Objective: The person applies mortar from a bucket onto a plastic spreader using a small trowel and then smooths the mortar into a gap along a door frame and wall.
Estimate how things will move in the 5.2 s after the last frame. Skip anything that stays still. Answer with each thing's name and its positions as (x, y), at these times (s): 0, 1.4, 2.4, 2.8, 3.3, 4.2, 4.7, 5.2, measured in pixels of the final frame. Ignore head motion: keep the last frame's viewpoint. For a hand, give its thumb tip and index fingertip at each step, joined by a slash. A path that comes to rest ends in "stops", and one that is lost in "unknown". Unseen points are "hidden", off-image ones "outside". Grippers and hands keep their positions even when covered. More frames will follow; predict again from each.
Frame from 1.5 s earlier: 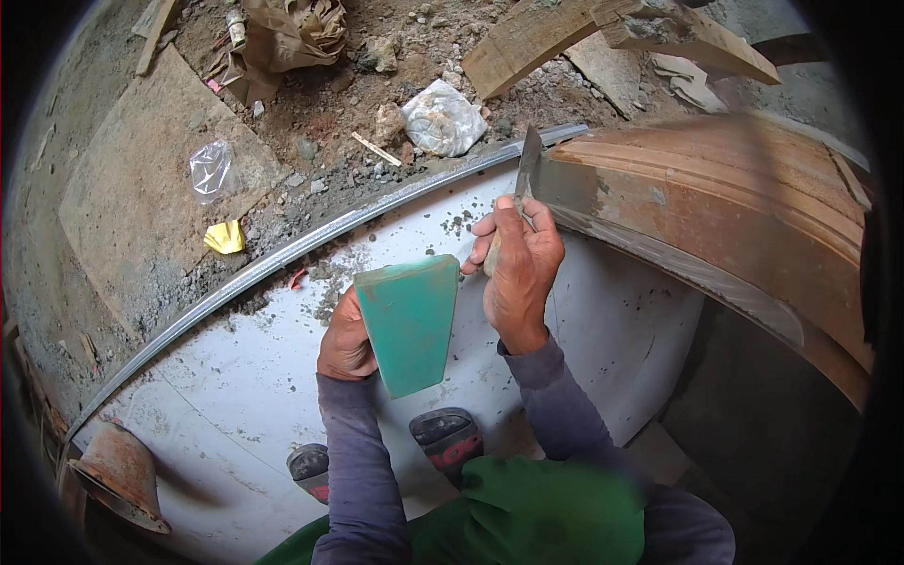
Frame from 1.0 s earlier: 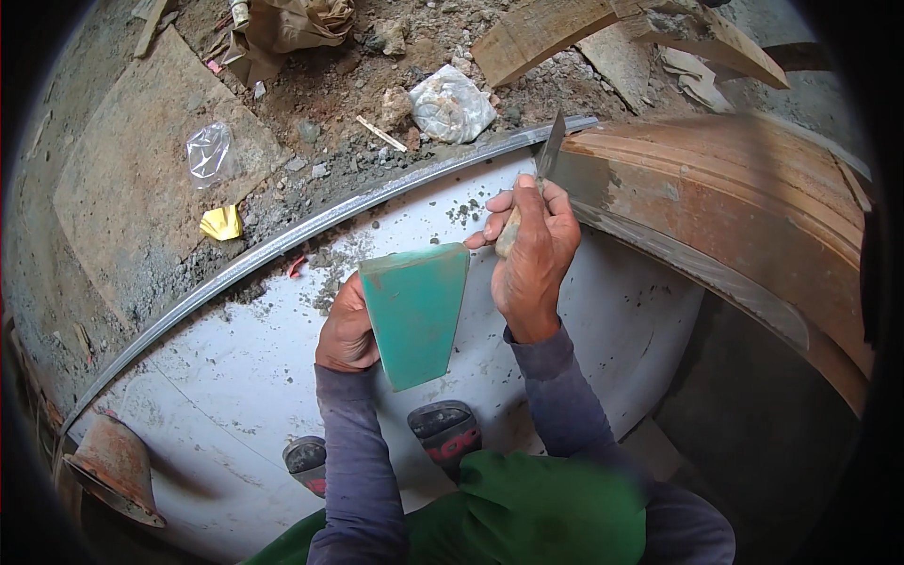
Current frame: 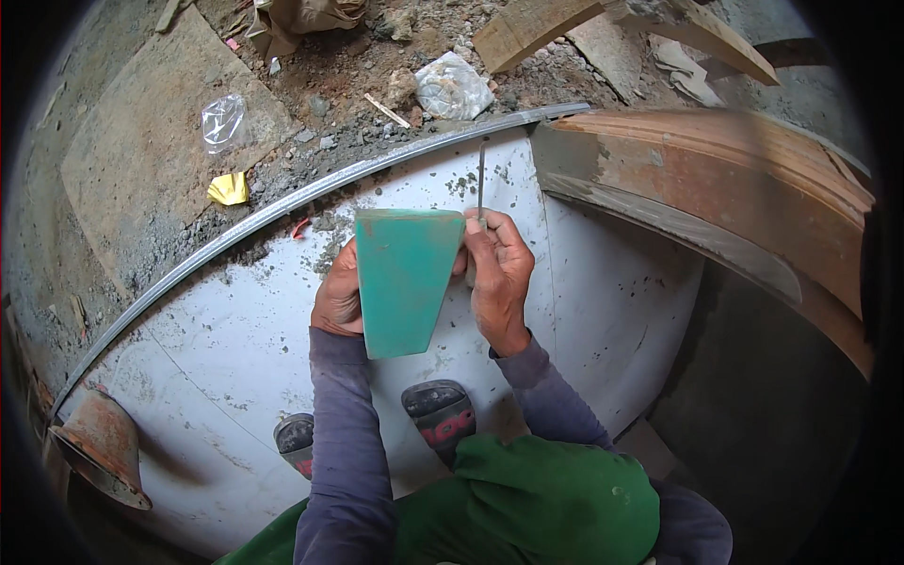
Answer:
green plastic spreader float: (405, 280) (70, 425) (163, 511) (190, 518) (201, 525) (218, 547) (191, 540) (168, 482)
small metal trowel with wooden handle: (480, 202) (405, 330) (168, 470) (149, 473) (176, 512) outside (159, 529) (267, 418)
orange mortar bucket: (102, 449) (102, 449) (108, 443) (130, 447) (132, 453) (147, 463) stops
right hand: (479, 222)/(471, 215) (415, 351)/(411, 344) (185, 493)/(181, 467) (157, 485)/(163, 472) (175, 520)/(206, 519) outside (181, 532)/(152, 541) (309, 446)/(283, 423)

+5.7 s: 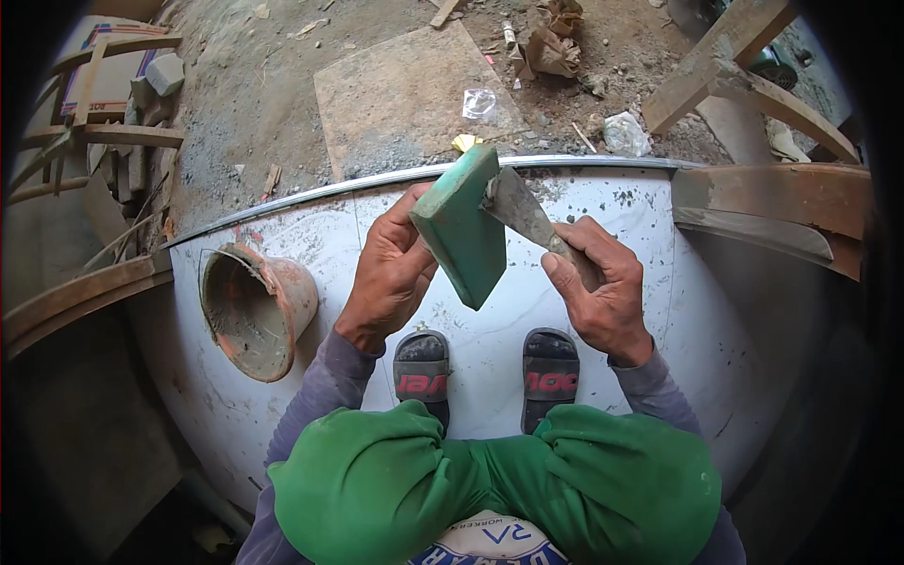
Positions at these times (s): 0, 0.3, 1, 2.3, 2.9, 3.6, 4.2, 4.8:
green plastic spreader float: (463, 226) (541, 234) (493, 270) (481, 275) (537, 219) (656, 214) (669, 208) (672, 209)
small metal trowel with wooden handle: (537, 226) (586, 204) (662, 216) (678, 220) (638, 271) (699, 318) stops
left hand: (447, 224)/(460, 190) (527, 225)/(535, 212) (485, 265)/(493, 258) (472, 267)/(481, 259) (535, 204)/(538, 199) (654, 202)/(654, 196) (665, 191)/(665, 191) (668, 191)/(668, 194)
right hand: (550, 262)/(549, 230) (584, 237)/(583, 212) (664, 215)/(652, 219) (681, 227)/(667, 229) (637, 286)/(635, 281) (691, 321)/(698, 324) stops

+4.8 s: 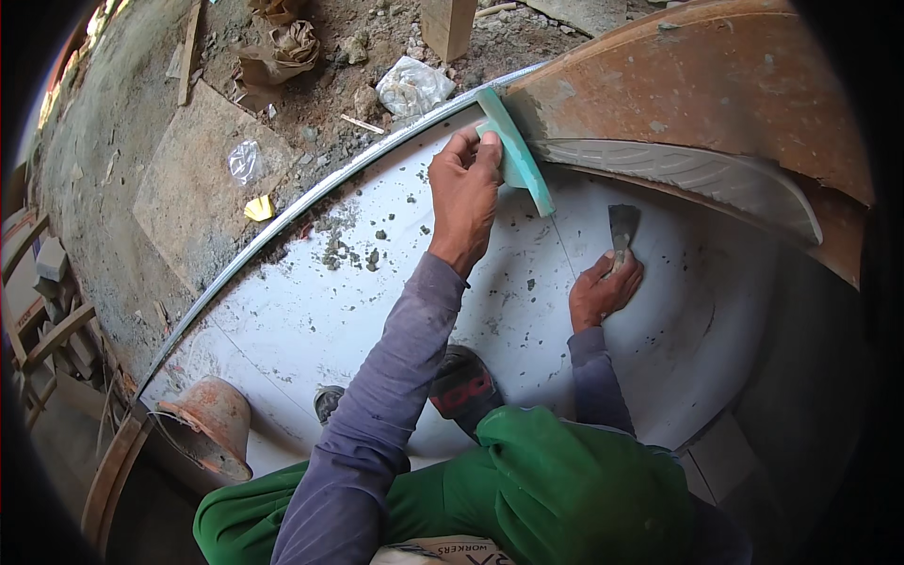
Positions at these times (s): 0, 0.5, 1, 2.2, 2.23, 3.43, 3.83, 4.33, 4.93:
green plastic spreader float: (514, 151) (507, 155) (509, 145) (481, 94) (485, 92) (504, 79) (428, 90) (500, 163) (501, 160)
left hand: (494, 135)/(503, 133) (486, 136)/(491, 132) (495, 125)/(495, 119) (464, 56)/(466, 59) (473, 55)/(473, 60) (509, 50)/(511, 64) (406, 76)/(414, 54) (483, 156)/(481, 139) (483, 153)/(486, 131)

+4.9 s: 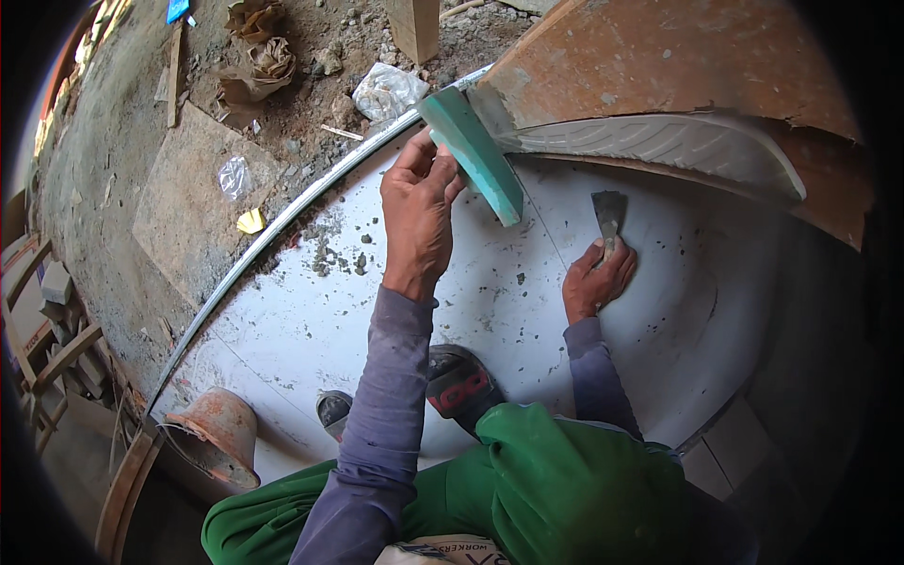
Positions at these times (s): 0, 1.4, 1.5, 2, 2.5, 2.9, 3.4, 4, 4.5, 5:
green plastic spreader float: (472, 154) (403, 249) (419, 270) (408, 266) (402, 268) stops
small metal trowel with wooden handle: (609, 229) (438, 244) (441, 214) (473, 140) (475, 133) (475, 139) (474, 134) (492, 160) (487, 145) (497, 172)
left hand: (451, 149)/(455, 126) (381, 238)/(377, 202) (403, 255)/(407, 224) (390, 258)/(393, 228) (387, 264)/(393, 230) stops
right hand: (600, 240)/(613, 238) (462, 284)/(450, 251) (461, 252)/(452, 219) (477, 172)/(477, 151) (484, 167)/(486, 154) (490, 180)/(487, 167) (485, 166)/(484, 156) (509, 199)/(505, 185) (502, 180)/(497, 164) (517, 210)/(514, 195)

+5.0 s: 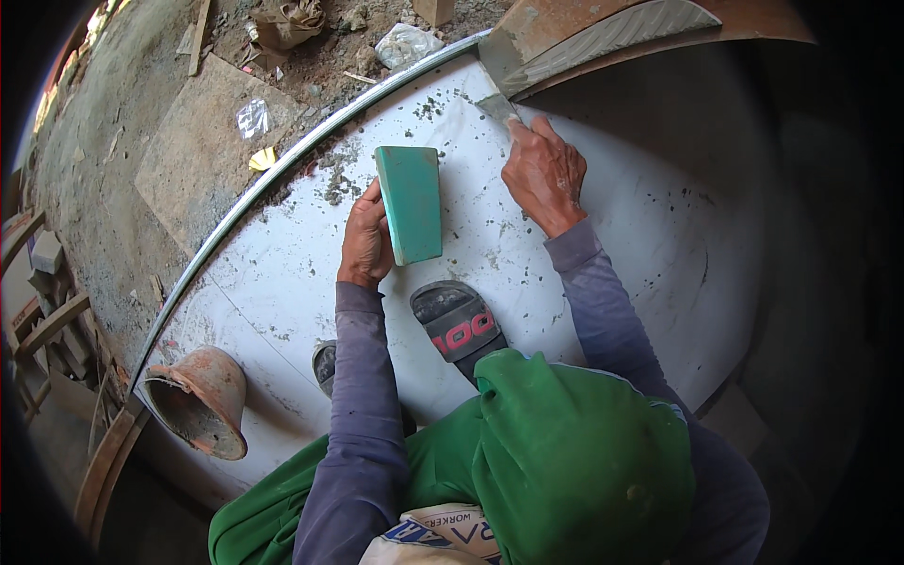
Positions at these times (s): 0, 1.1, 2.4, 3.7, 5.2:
green plastic spreader float: (410, 203) (408, 184) (361, 181) (418, 200) (428, 195)
small metal trowel with wooden handle: (504, 114) (484, 223) (485, 203) (547, 107) (535, 67)
left hand: (397, 195)/(406, 168) (383, 189)/(399, 171) (343, 184)/(360, 167) (393, 190)/(415, 177) (409, 186)/(428, 171)
right hand: (523, 147)/(519, 136) (513, 226)/(486, 232) (492, 228)/(486, 233) (546, 135)/(549, 111) (535, 102)/(539, 85)

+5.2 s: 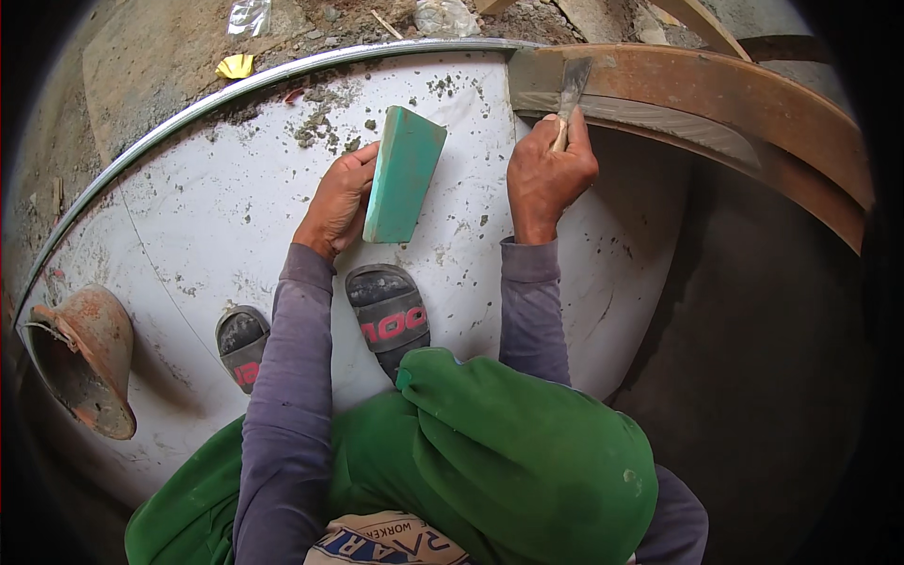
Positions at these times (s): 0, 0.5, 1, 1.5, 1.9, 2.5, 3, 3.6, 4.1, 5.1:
green plastic spreader float: (404, 174) (403, 174) (410, 171) (422, 167) stops
small metal trowel with wooden handle: (568, 102) (557, 120) (583, 136) (604, 84) (587, 84) (566, 84) (550, 80) (546, 73) (546, 64) (548, 76)
left hand: (392, 159)/(410, 149) (392, 155)/(410, 148) (396, 153)/(415, 145) (403, 151)/(423, 143) stops
right hand: (553, 131)/(561, 117) (549, 143)/(558, 120) (586, 159)/(587, 143) (623, 94)/(623, 76) (601, 83)/(617, 81) (585, 92)/(594, 81) (567, 81)/(572, 64) (563, 67)/(571, 52) (561, 60)/(571, 47) (564, 74)/(570, 63)

